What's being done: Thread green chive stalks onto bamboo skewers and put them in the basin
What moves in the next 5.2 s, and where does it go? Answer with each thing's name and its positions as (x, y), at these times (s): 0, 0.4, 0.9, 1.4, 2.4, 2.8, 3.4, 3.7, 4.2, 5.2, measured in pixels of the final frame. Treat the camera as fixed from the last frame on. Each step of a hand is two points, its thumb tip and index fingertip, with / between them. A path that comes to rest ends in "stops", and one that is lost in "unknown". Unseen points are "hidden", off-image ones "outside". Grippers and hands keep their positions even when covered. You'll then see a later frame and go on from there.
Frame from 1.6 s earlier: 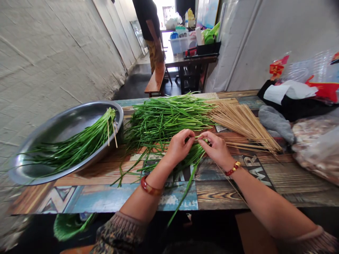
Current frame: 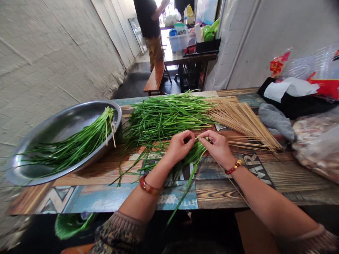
right hand: (199, 139)/(198, 140) (200, 138)/(198, 139) (200, 137)/(199, 138) (200, 138)/(199, 129) (197, 141)/(194, 139) (197, 142)/(194, 139) (197, 142)/(194, 139) (198, 142)/(194, 139) (198, 141)/(194, 139) (198, 142)/(196, 141)

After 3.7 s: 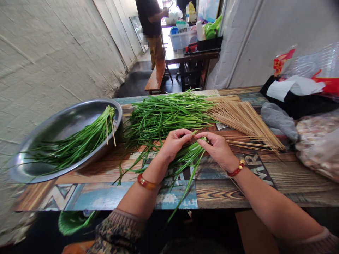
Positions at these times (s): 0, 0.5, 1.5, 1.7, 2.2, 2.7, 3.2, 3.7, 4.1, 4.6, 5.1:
bamboo skewer threaded with chives: (194, 150) (194, 150) (194, 152) (194, 152) (194, 153) (194, 153) (193, 154) (192, 152) (192, 149) (188, 144) (188, 145)
left hand: (195, 136)/(194, 138) (195, 135)/(195, 139) (194, 137)/(194, 141) (194, 138)/(194, 142) (194, 138)/(193, 143) (193, 139)/(194, 143) (194, 140)/(194, 145) (196, 140)/(194, 146) (194, 137)/(194, 138) (189, 132)/(189, 133) (191, 135)/(189, 139)
right hand: (198, 141)/(194, 139) (198, 141)/(194, 138) (198, 142)/(196, 140) (198, 142)/(196, 141) (198, 142)/(196, 141) (198, 143)/(195, 142) (198, 143)/(196, 142) (196, 143)/(199, 133) (198, 140)/(199, 129) (197, 141)/(200, 149) (197, 141)/(200, 150)

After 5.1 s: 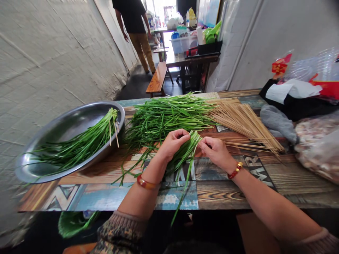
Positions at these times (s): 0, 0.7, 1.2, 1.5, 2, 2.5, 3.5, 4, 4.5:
bamboo skewer threaded with chives: (189, 146) (184, 145) (184, 147) (184, 147) (185, 148) (187, 152) (195, 148) (202, 139) (191, 143)
left hand: (192, 137)/(189, 140) (188, 136)/(184, 142) (190, 138)/(182, 145) (189, 136)/(185, 144) (190, 137)/(189, 145) (195, 141)/(191, 149) (183, 154)/(185, 145) (172, 153)/(165, 133) (171, 149)/(177, 136)
right hand: (198, 142)/(201, 151) (200, 145)/(200, 150) (201, 147)/(202, 154) (201, 147)/(202, 154) (200, 148)/(203, 158) (198, 147)/(200, 154) (210, 135)/(208, 136) (226, 125)/(223, 123) (214, 138)/(210, 132)

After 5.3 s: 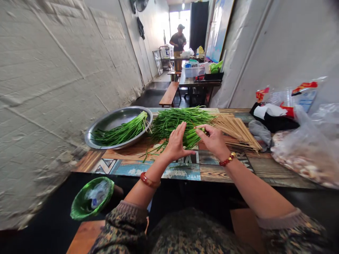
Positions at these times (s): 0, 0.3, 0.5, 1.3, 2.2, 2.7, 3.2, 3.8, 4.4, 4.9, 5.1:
bamboo skewer threaded with chives: (191, 138) (190, 130) (187, 143) (186, 158) (194, 156) (194, 145) (196, 143) (195, 145) stops
single green chive stalk: hidden hidden hidden hidden (189, 133) (193, 130) (196, 128) stops
left hand: (193, 153)/(187, 124) (177, 138)/(181, 123) (172, 146)/(179, 137) (181, 143)/(186, 144) (187, 137)/(190, 134) (192, 133)/(193, 131) (198, 130)/(197, 132) stops
right hand: (197, 130)/(195, 129) (201, 125)/(198, 124) (199, 138)/(197, 138) (196, 153)/(193, 153) (202, 150)/(200, 150) (202, 138)/(199, 138) (201, 135)/(198, 134) (201, 137)/(196, 134) stops

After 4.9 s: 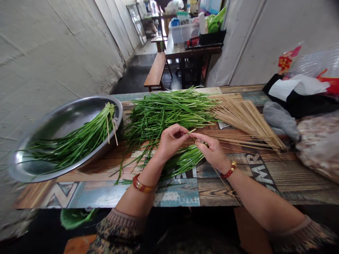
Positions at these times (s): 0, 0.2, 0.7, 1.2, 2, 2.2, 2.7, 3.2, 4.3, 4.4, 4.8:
left hand: (191, 135)/(189, 136) (191, 136)/(189, 137) (194, 137)/(190, 139) (192, 136)/(190, 137) (190, 136)/(191, 138) (192, 138)/(192, 139) (191, 138)/(193, 138) (192, 138)/(194, 139) (187, 119)/(189, 119) (192, 116)/(194, 114) (195, 115)/(194, 117)
right hand: (197, 143)/(189, 135) (197, 143)/(189, 136) (197, 143)/(190, 138) (196, 142)/(190, 137) (197, 142)/(189, 138) (197, 142)/(192, 140) (197, 141)/(197, 132) (198, 141)/(197, 135) (197, 139)/(196, 139) stops

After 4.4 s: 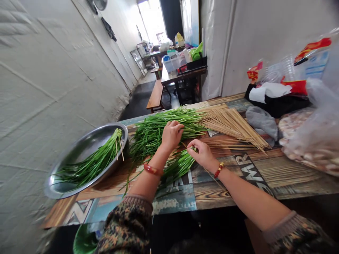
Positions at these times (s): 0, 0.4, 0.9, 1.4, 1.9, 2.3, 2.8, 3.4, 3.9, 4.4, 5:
single green chive stalk: hidden (185, 126) (183, 141) (183, 142) (182, 142) (182, 142) (182, 143) (183, 143) (185, 145) hidden hidden
left hand: (182, 129)/(185, 128) (185, 128)/(185, 130) (182, 144)/(183, 144) (183, 144)/(184, 144) (181, 144)/(183, 144) (181, 144)/(183, 145) (181, 145)/(183, 146) (182, 146)/(183, 147) (182, 146)/(185, 148) (180, 146)/(184, 147) (185, 132)/(185, 132)
right hand: (189, 149)/(188, 149) (190, 148)/(188, 148) (190, 148)/(184, 145) (190, 148)/(184, 143) (190, 149)/(184, 143) (190, 150)/(184, 144) (190, 150)/(183, 145) (190, 150)/(187, 137) (190, 150)/(187, 142) (189, 149)/(190, 147) (189, 147)/(188, 148)

